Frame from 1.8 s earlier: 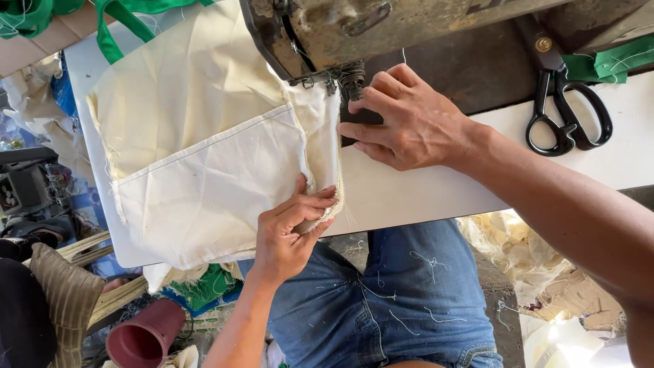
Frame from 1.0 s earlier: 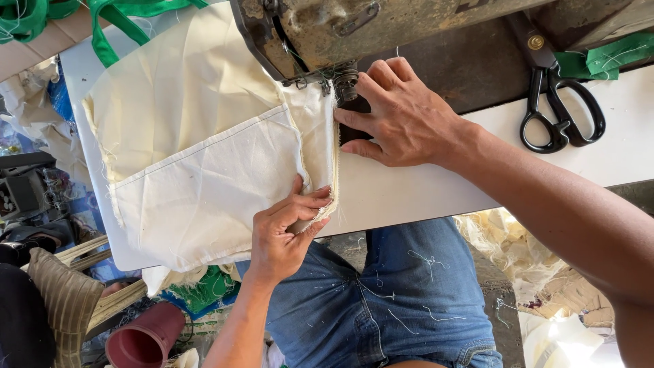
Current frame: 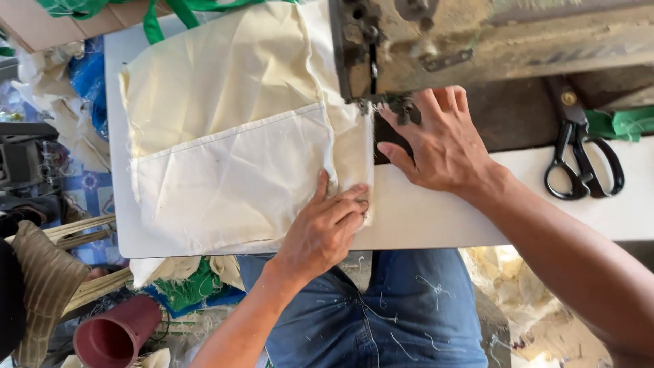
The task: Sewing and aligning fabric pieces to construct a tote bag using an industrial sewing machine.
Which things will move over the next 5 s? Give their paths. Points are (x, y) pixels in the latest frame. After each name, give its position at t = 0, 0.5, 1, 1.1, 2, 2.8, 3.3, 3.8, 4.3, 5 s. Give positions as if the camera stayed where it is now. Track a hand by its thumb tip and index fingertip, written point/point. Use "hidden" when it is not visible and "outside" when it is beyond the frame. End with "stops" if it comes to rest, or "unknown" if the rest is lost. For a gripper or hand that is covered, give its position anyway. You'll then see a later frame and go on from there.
cream tote bag with green handles: (240, 128) (236, 123) (238, 136) (238, 141) (232, 136) (237, 138) (236, 137) (235, 107) (230, 86) (231, 87)
left hand: (358, 213)/(363, 218) (361, 207)/(364, 211) (343, 197)/(339, 201) (342, 190)/(333, 196) (371, 207)/(360, 208) (383, 227)/(363, 192) (370, 221)/(372, 178) (361, 181)/(366, 145) (361, 161)/(354, 139) (363, 151)/(358, 147)
right hand: (380, 151)/(382, 114) (378, 166)/(366, 122) (395, 184)/(391, 171) (387, 184)/(388, 172) (364, 204)/(368, 201) (372, 210)/(376, 212) (376, 216)/(374, 209) (363, 171)/(370, 173) (383, 129)/(366, 143) (374, 186)/(366, 148)

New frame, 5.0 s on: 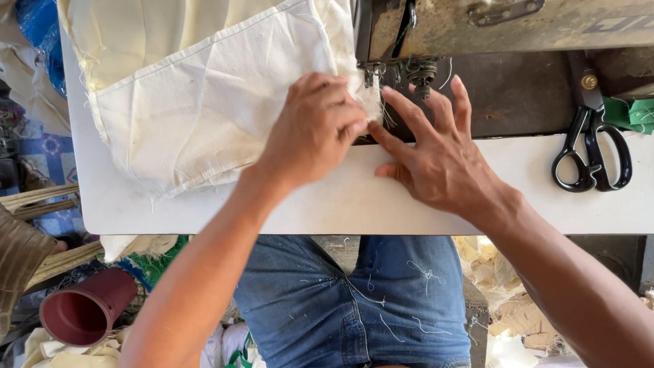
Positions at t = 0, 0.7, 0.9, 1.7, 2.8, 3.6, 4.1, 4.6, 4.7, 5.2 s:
cream tote bag with green handles: (213, 39) (220, 31) (217, 34) (201, 25) (195, 28) (195, 29) (181, 26) (214, 49) (224, 82) (262, 170)
left hand: (364, 127)/(358, 121) (364, 130)/(364, 127) (367, 141)/(366, 124) (343, 138)/(357, 103) (349, 122)/(358, 83) (355, 118)/(361, 85) (351, 115)/(359, 82) (171, 105)/(124, 85) (201, 156)/(166, 147) (194, 169)/(138, 141)
right hand: (376, 167)/(369, 123) (367, 175)/(375, 125) (368, 175)/(375, 129) (371, 157)/(370, 108) (362, 149)/(370, 91) (513, 217)/(537, 168) unknown

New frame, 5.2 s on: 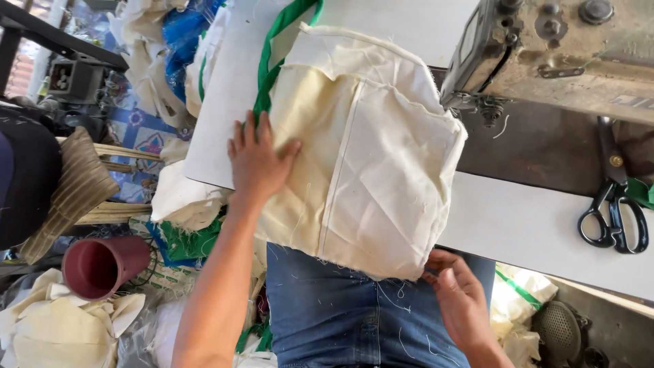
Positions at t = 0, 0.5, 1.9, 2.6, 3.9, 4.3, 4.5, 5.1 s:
cream tote bag with green handles: (345, 158) (352, 207) (335, 173) (350, 183) (333, 169) (332, 170) (327, 169) (327, 172)
left hand: (300, 141)/(266, 114) (283, 202)/(262, 211) (413, 93)/(416, 79) (412, 114)/(406, 104) (425, 111)/(418, 120) (436, 115)/(423, 117) stops
right hand: (443, 271)/(428, 258) (495, 276)/(454, 271) (377, 258)/(395, 271) (388, 274)/(374, 270) (443, 180)/(437, 190) (440, 179)/(435, 186) (441, 192)/(455, 182) (444, 202)/(441, 186)

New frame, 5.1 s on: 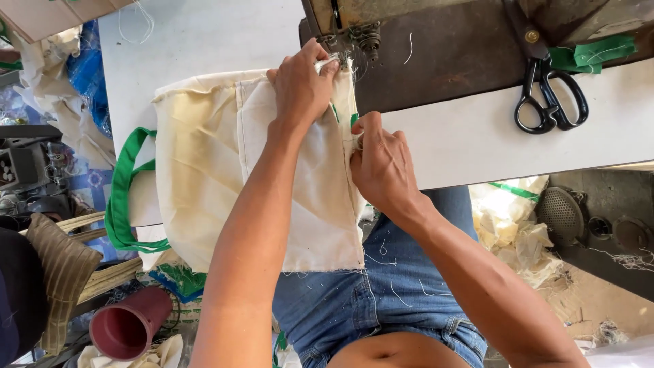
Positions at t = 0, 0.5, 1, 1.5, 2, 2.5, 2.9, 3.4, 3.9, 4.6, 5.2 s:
cream tote bag with green handles: (245, 167) (243, 167) (244, 168) (244, 169) (245, 162) (240, 145) (236, 141) (235, 141) (237, 144) stops
left hand: (334, 60)/(325, 67) (334, 62)/(325, 68) (333, 62)/(323, 68) (337, 65)/(325, 66) (334, 62)/(325, 65) (323, 34)/(316, 40) (337, 93)/(332, 91) (333, 96)/(315, 107) (328, 100)/(330, 97) (341, 149)/(337, 147) (337, 148)/(333, 147)
right hand: (372, 150)/(361, 134) (364, 155)/(344, 126) (362, 161)/(348, 159) (350, 155)/(343, 156) (348, 154)/(343, 158) (343, 125)/(341, 132) (342, 125)/(344, 129) (339, 129)/(338, 129) (355, 133)/(358, 133) (369, 139)/(364, 113) (354, 151)/(349, 151)

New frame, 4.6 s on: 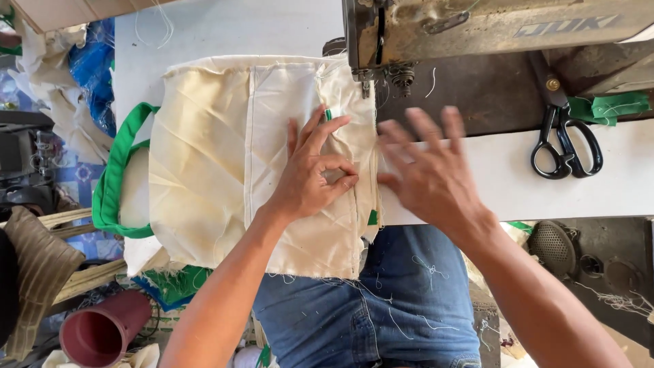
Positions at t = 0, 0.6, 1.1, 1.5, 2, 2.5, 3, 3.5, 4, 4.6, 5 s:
cream tote bag with green handles: (250, 166) (252, 167) (249, 166) (249, 164) (249, 158) (244, 125) (246, 147) (244, 143) (253, 145) (251, 138) (248, 131)
left hand: (356, 177)/(353, 175) (352, 176)/(349, 175) (346, 154)/(356, 135) (347, 152)/(359, 126) (345, 147)/(360, 123) (347, 110)/(356, 85) (325, 221)/(328, 209) (337, 229)/(352, 230) (357, 237)/(359, 233) (363, 167)/(361, 156) (348, 134)/(347, 130)
right hand: (385, 169)/(383, 143) (371, 181)/(366, 181) (368, 189)/(375, 192) (363, 192)/(373, 194) (359, 190)/(375, 189) (372, 147)/(364, 147) (375, 202)/(368, 201) (370, 221)/(371, 227) (367, 228)/(366, 232) stops

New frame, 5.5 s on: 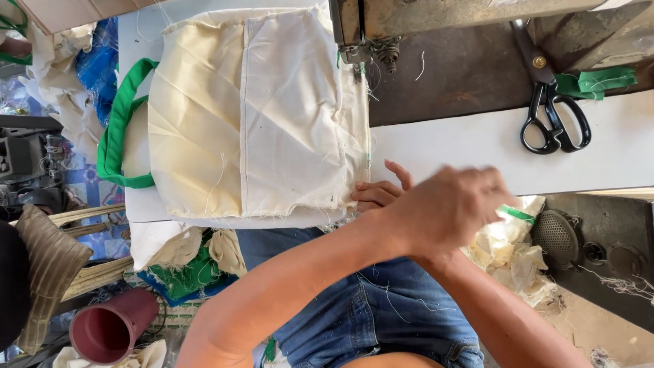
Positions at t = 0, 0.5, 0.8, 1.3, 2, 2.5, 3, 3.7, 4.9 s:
cream tote bag with green handles: (246, 114) (246, 108) (243, 106) (240, 111) (237, 72) (240, 76) (241, 74) (222, 53) (237, 58)
left hand: (494, 205)/(500, 200) (357, 142)/(357, 118) (355, 137)/(356, 102) (355, 129)/(347, 98) (350, 89)/(341, 69) (334, 63)/(335, 71) (334, 47)/(334, 54) (351, 24)/outside (346, 103)/(346, 115)
right hand: (358, 207)/(357, 209) (364, 208)/(359, 207) (363, 209)/(358, 207) (358, 190)/(355, 198) (357, 145)/(353, 154) (355, 145)/(354, 153) (355, 133)/(355, 136) (354, 101)/(353, 107) (357, 138)/(360, 116)

